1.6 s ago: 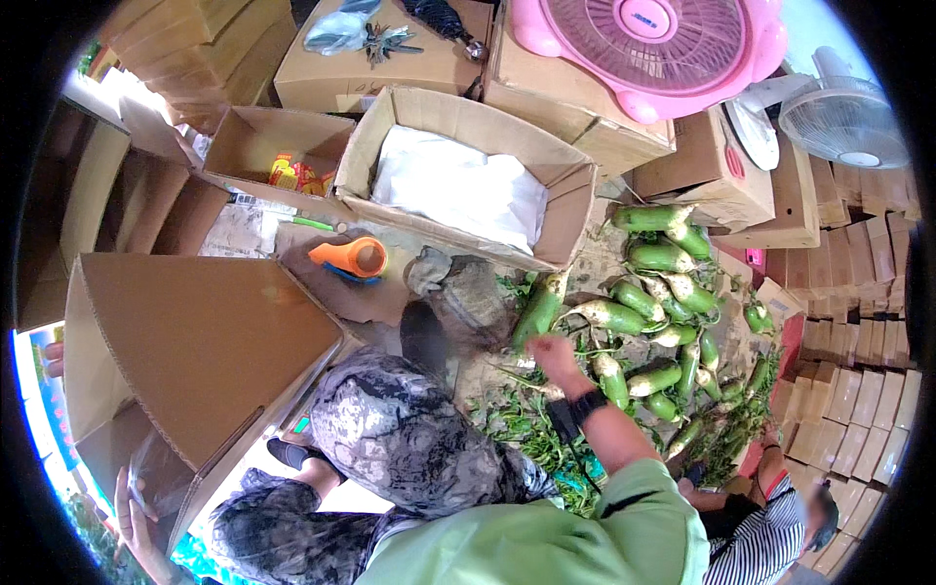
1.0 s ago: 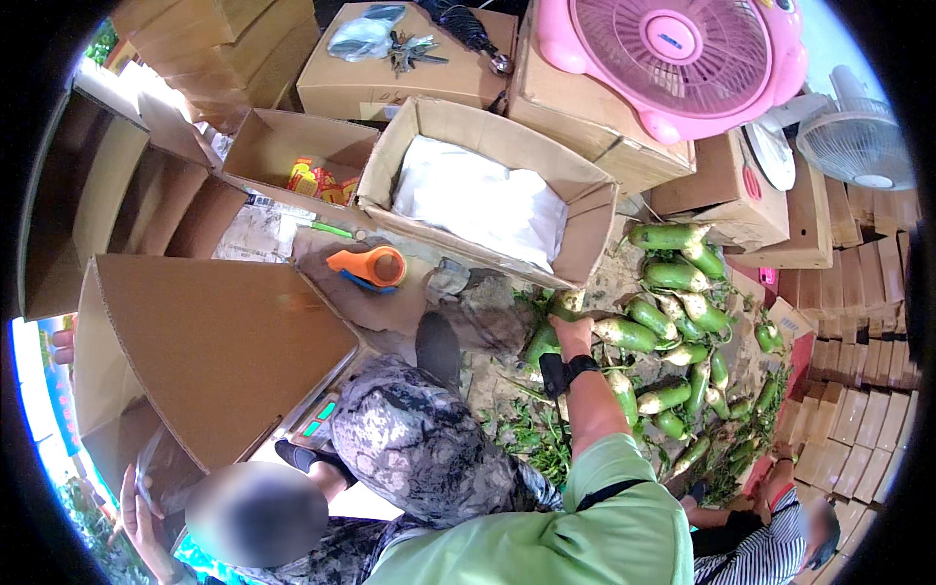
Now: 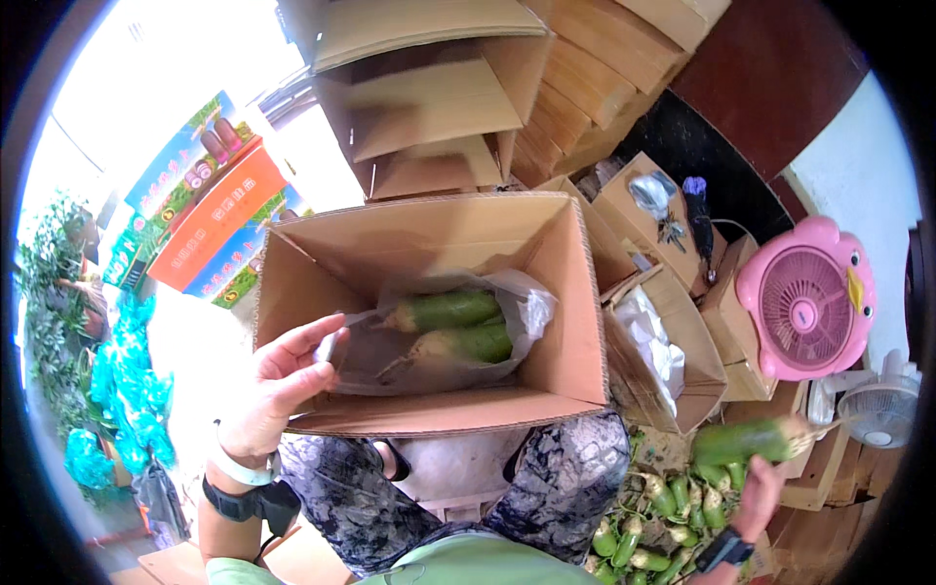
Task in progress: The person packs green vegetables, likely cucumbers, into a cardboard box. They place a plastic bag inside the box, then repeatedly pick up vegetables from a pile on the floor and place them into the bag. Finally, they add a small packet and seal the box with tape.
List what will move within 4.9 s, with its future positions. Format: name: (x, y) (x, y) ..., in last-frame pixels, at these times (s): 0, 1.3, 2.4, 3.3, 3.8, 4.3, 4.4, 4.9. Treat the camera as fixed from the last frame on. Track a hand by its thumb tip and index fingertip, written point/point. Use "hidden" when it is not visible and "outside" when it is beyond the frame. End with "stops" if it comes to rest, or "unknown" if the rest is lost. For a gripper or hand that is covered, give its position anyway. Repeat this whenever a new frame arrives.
green radish: (749, 440) (459, 343) hidden hidden hidden hidden hidden hidden
green radish: (720, 439) (720, 439) (720, 439) (720, 439) (721, 440) (673, 485) (654, 496) (656, 462)
clear plastic bag: (431, 336) (402, 352) (342, 319) (285, 322) (258, 324) (313, 322) (311, 323) (331, 334)
left hand: (332, 368)/(337, 318) (332, 363)/(333, 295) (286, 307)/(292, 282) unknown
right hand: (761, 458)/(782, 424) (433, 342)/(413, 300) (600, 516)/(599, 516) (755, 454)/(761, 451) (751, 455)/(751, 454) (702, 500)/(701, 497) (685, 502)/(683, 499) (667, 441)/(670, 434)

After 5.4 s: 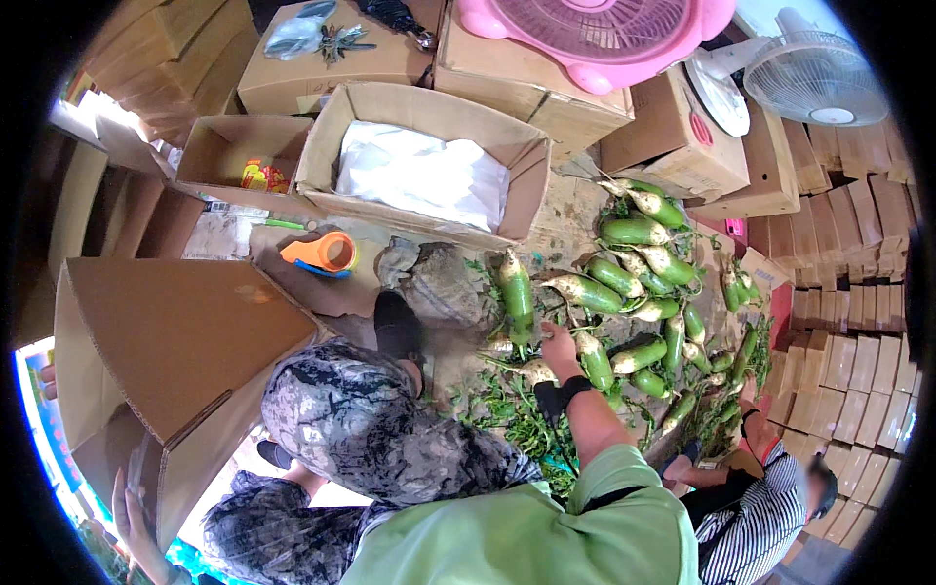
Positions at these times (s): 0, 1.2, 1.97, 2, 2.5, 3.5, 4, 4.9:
green radish: (515, 295) (519, 288) (523, 326) (523, 327) (440, 292) (512, 351) (459, 320) (503, 396)
clear plastic bag: (140, 468) (142, 474) (141, 476) (142, 476) (146, 477) (149, 467) (156, 468) (162, 418)
right hand: (550, 335)/(547, 321) (519, 308)/(538, 296) (538, 340)/(531, 326) (540, 342)/(533, 327) (477, 324)/(493, 289) (535, 371)/(532, 340) (486, 338)/(493, 301) (553, 372)/(562, 337)

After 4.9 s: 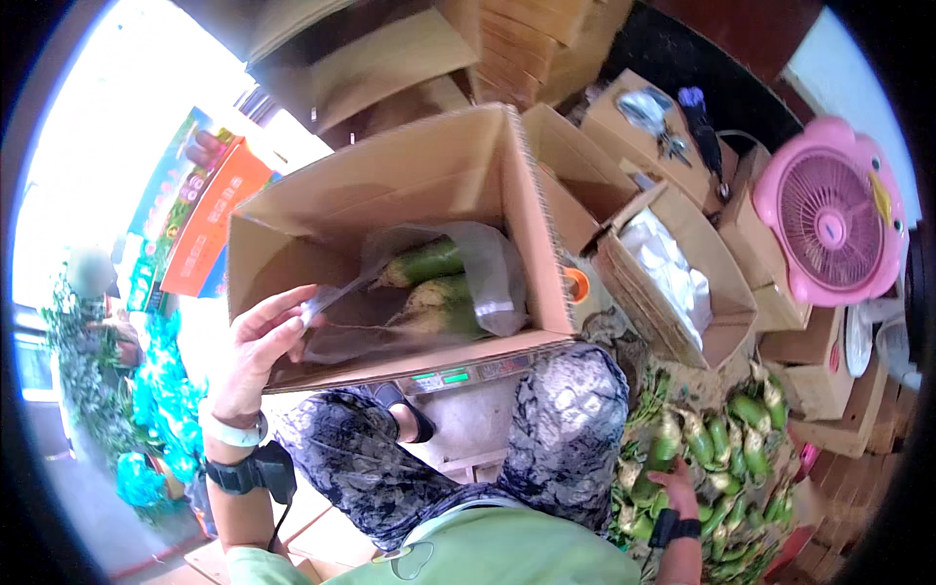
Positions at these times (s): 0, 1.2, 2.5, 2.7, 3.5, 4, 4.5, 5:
green radish: (660, 456) (427, 291) hidden hidden hidden hidden hidden hidden
green radish: (648, 481) (648, 481) (648, 481) (648, 481) (651, 489) (628, 468) (685, 455) (654, 444)
clear plastic bag: (417, 295) (320, 317) (300, 284) (304, 282) (307, 289) (305, 288) (306, 290) (309, 297)
left hand: (298, 321)/(309, 292) (279, 341)/(268, 271) (274, 284)/(281, 260) (272, 284)/(274, 261) (277, 290)/(279, 267) (272, 290)/(274, 267) stops
right hand: (651, 471)/(668, 452) (480, 300)/(453, 256) (660, 509)/(665, 503) (636, 492)/(650, 478) (617, 475)/(619, 464) (616, 486)/(636, 462) (696, 461)/(687, 447) (654, 437)/(667, 433)

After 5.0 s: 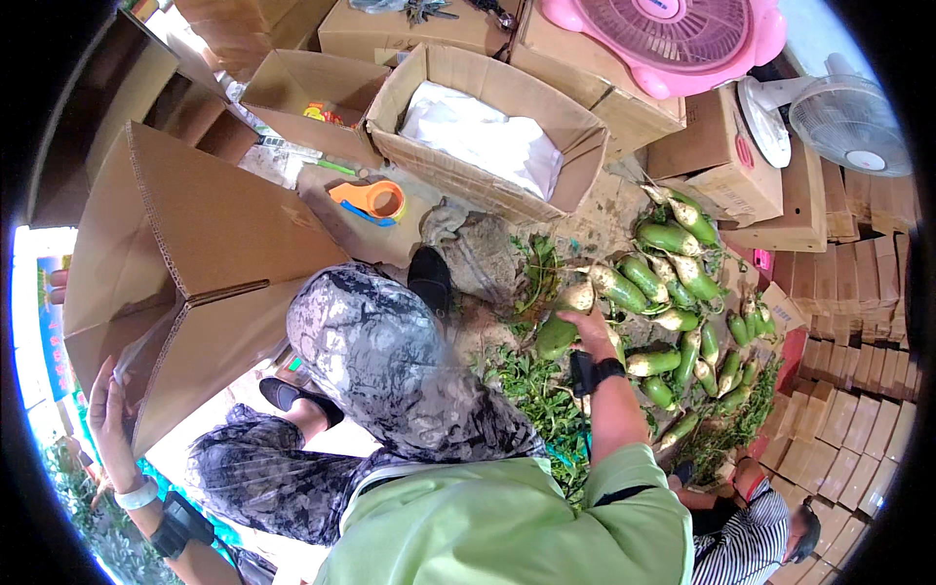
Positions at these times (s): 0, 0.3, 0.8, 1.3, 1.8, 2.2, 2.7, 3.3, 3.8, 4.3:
green radish: (565, 320) (556, 306) (553, 307) (553, 307) (553, 307) (552, 310) (551, 314) (617, 287) hidden (222, 310)
clear plastic bag: (142, 358) (142, 354) (144, 360) (147, 356) (175, 335) (195, 311) (191, 314) (163, 332) (126, 364) (117, 372)
left hand: (115, 377)/(114, 357) (115, 380)/(112, 359) (114, 380)/(111, 360) (113, 381)/(111, 362) (121, 380)/(118, 359) (131, 378)/(125, 348) (131, 377)/(121, 342) (125, 376)/(125, 339) (124, 409)/(112, 351) (112, 407)/(103, 353)
right hand: (564, 312)/(582, 301) (542, 324)/(571, 313) (535, 350)/(537, 350) (544, 352)/(538, 358) (554, 376)/(556, 369) (552, 299)/(578, 285) (548, 304)/(589, 294) (630, 299)/(662, 242) (73, 347)/(44, 238) (260, 293)/(231, 275)

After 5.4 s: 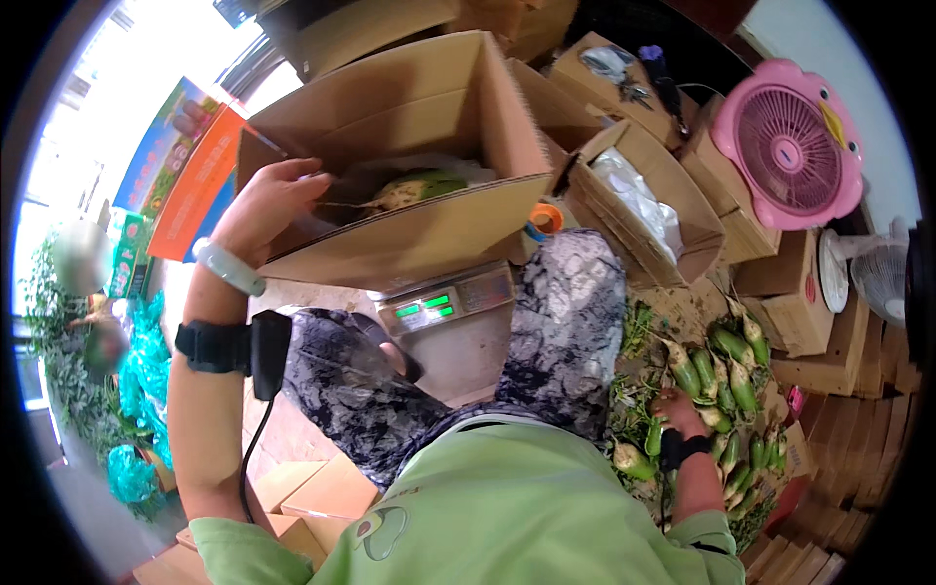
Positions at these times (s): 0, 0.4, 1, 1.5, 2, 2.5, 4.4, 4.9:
clear plastic bag: (395, 192) (339, 199) (309, 186) (288, 188) (285, 179) (288, 170) hidden hidden
left hand: (323, 175)/(321, 166) (311, 183)/(315, 173) (288, 179)/(290, 168) (274, 176)/(278, 168) (266, 177)/(271, 170) (261, 182)/(263, 170) unknown
right hand: (658, 401)/(661, 394) (613, 448)/(613, 442) (604, 455)/(605, 451) (595, 421)/(596, 418) (596, 419)/(597, 414) (611, 399)/(612, 397) (748, 367)/(751, 376) (755, 375)/(750, 371)

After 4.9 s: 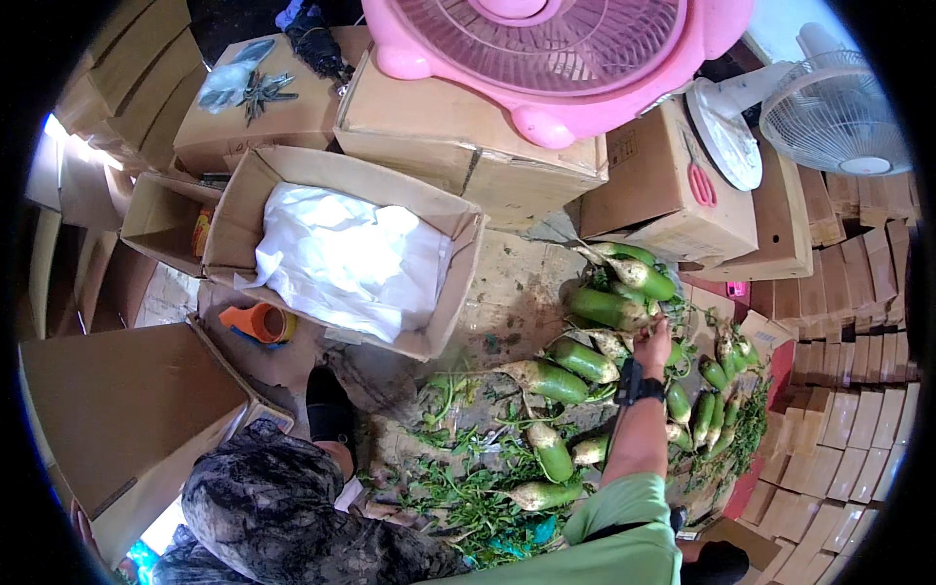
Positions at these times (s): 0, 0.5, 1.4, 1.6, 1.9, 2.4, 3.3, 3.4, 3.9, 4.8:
green radish: (607, 309) (520, 370) (464, 396) (479, 385) (479, 385) (479, 385) (509, 389) (494, 392) (544, 464) (91, 495)
clear plastic bag: hidden hidden (99, 492) (99, 492) (98, 494) (103, 489) (110, 474) (110, 482) (96, 505) (93, 516)
right hand: (664, 319)/(656, 316) (572, 380)/(559, 384) (484, 366)/(488, 355) (487, 414)/(502, 404) (474, 427)/(477, 429) (476, 448)/(481, 444) (493, 347)/(493, 342) (489, 350)/(488, 348) (519, 435)/(515, 434) unknown

